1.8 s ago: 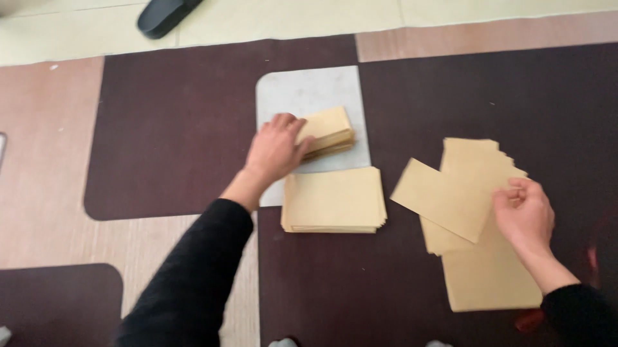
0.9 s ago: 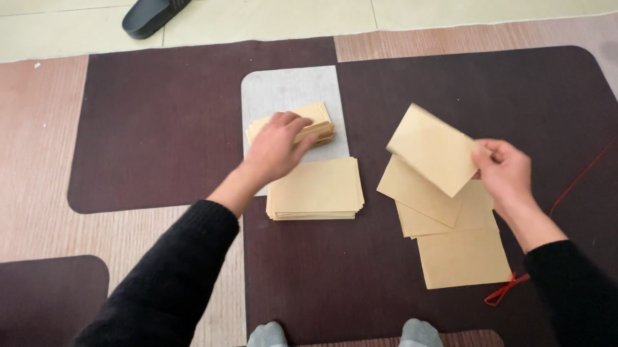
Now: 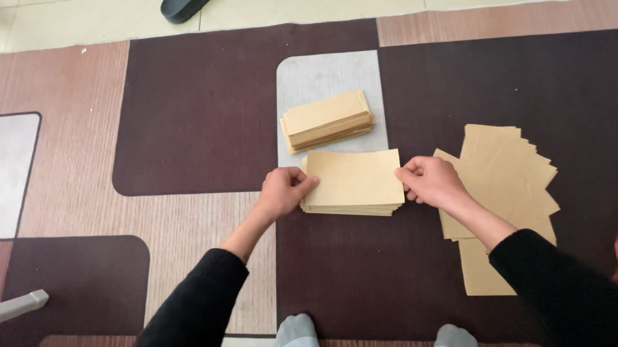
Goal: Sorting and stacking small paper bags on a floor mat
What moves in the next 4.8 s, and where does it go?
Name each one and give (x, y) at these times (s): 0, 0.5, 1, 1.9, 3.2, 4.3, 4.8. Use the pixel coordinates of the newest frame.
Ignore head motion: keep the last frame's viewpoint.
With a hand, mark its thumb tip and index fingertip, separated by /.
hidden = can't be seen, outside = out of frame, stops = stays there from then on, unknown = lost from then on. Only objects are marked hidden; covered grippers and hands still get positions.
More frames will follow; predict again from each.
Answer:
tan paper bag: (468, 183) (468, 183) (463, 191) (425, 204) (354, 175) (345, 201) (345, 201)
tan paper bag: hidden hidden hidden (496, 216) (496, 216) (485, 221) (480, 217)
left hand: (314, 182)/(306, 189) (317, 183)/(299, 196) (320, 180)/(307, 187) (378, 172)/(364, 151) (326, 187)/(305, 196) (317, 178)/(303, 187) (322, 182)/(309, 192)
right hand: (400, 174)/(404, 181) (408, 169)/(417, 176) (456, 198)/(479, 171) (431, 179)/(426, 168) (407, 177)/(415, 184) (475, 194)/(488, 200) (483, 185)/(485, 183)

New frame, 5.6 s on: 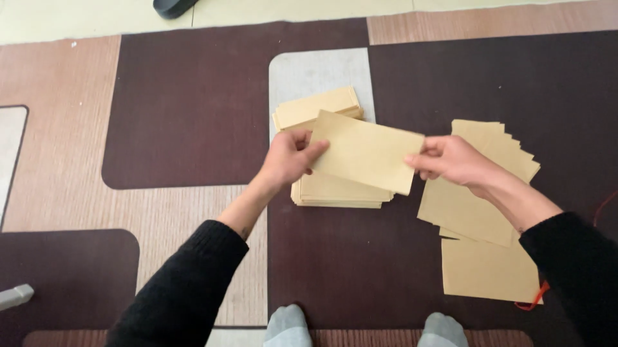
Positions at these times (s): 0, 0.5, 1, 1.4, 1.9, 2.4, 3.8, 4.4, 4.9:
tan paper bag: (365, 151) (345, 163) (344, 166) (344, 166) (344, 166) (344, 166) hidden hidden hidden
tan paper bag: (466, 209) (466, 209) (466, 209) (463, 197) (462, 200) (429, 177) (335, 164) stops
tan paper bag: hidden hidden hidden hidden hidden hidden (456, 190) (463, 194) (418, 177)
left hand: (321, 146)/(318, 150) (310, 169)/(299, 177) (312, 159)/(293, 174) (304, 145)/(289, 159) (320, 166)/(309, 172) (374, 164)/(362, 143) (307, 153)/(293, 173) (322, 159)/(305, 176) (384, 177)/(376, 164)
right hand: (409, 163)/(413, 165) (388, 167)/(397, 173) (394, 152)/(405, 159) (447, 204)/(457, 165) (475, 171)/(475, 172) (441, 140)/(434, 137) (402, 149)/(416, 155) (469, 173)/(474, 161) (413, 162)/(417, 154)

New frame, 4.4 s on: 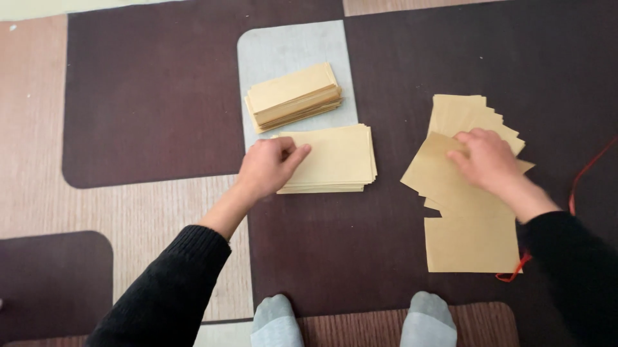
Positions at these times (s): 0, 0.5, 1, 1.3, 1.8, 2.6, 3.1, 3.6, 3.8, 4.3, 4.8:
tan paper bag: (449, 175) (402, 166) (334, 155) (326, 152) (321, 140) (317, 188) (317, 188) hidden hidden hidden hidden
tan paper bag: hidden (431, 189) (431, 189) (431, 189) (431, 189) (430, 150) (364, 160) (329, 155) (326, 154) stops
tan paper bag: hidden hidden hidden hidden hidden hidden hidden (468, 170) (468, 170) (468, 170) (456, 185)
left hand: (305, 148)/(288, 167) (369, 165)/(360, 151) (289, 150)/(282, 159) (288, 157)/(280, 163) (289, 153)/(276, 166) (299, 153)/(293, 163) (323, 147)/(315, 151) (290, 162)/(280, 170) (289, 160)/(279, 172) (289, 153)/(276, 172) (309, 148)/(289, 167)
right hand: (454, 153)/(459, 141) (398, 147)/(402, 138) (382, 147)/(387, 153) (372, 150)/(380, 157) (367, 148)/(382, 154) (450, 145)/(460, 131) (396, 163)/(399, 154) (375, 150)/(381, 155) (371, 152)/(380, 158) (377, 142)/(390, 151) (449, 207)/(458, 181)

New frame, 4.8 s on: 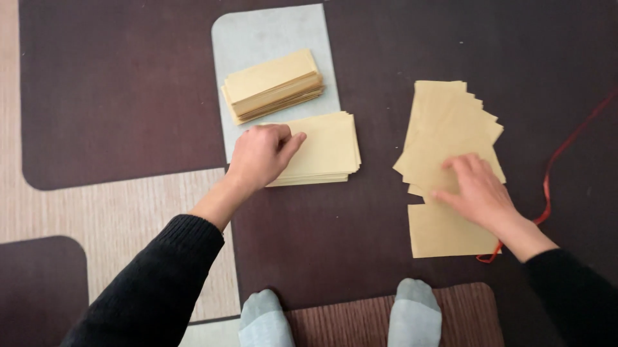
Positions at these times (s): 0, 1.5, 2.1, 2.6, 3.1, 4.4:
tan paper bag: (447, 172) (319, 138) (318, 139) (313, 143) (313, 143) hidden
tan paper bag: (452, 230) (452, 230) (452, 230) (452, 230) (448, 219) (317, 139)
left hand: (298, 136)/(278, 157) (275, 143)/(269, 149) (279, 147)/(268, 159) (269, 128)/(257, 145) (313, 150)/(306, 155) (276, 141)/(269, 148)
right hand: (439, 194)/(448, 167) (361, 135)/(369, 142) (358, 140)/(375, 152) (417, 202)/(413, 184) (415, 211)/(424, 207) (361, 135)/(372, 144)

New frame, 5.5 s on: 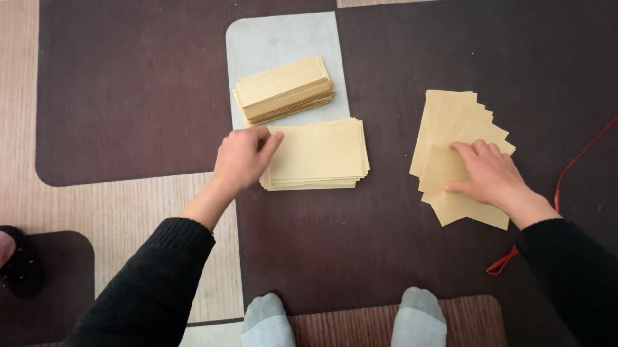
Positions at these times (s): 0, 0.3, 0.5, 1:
tan paper bag: (464, 173) (455, 171) (424, 174) (344, 155)
left hand: (276, 137)/(265, 154) (281, 145)/(270, 162) (324, 149)/(320, 148) (296, 144)/(288, 157)
right hand: (450, 189)/(456, 145) (456, 162)/(465, 152) (424, 168)/(434, 168) (389, 158)/(388, 152)

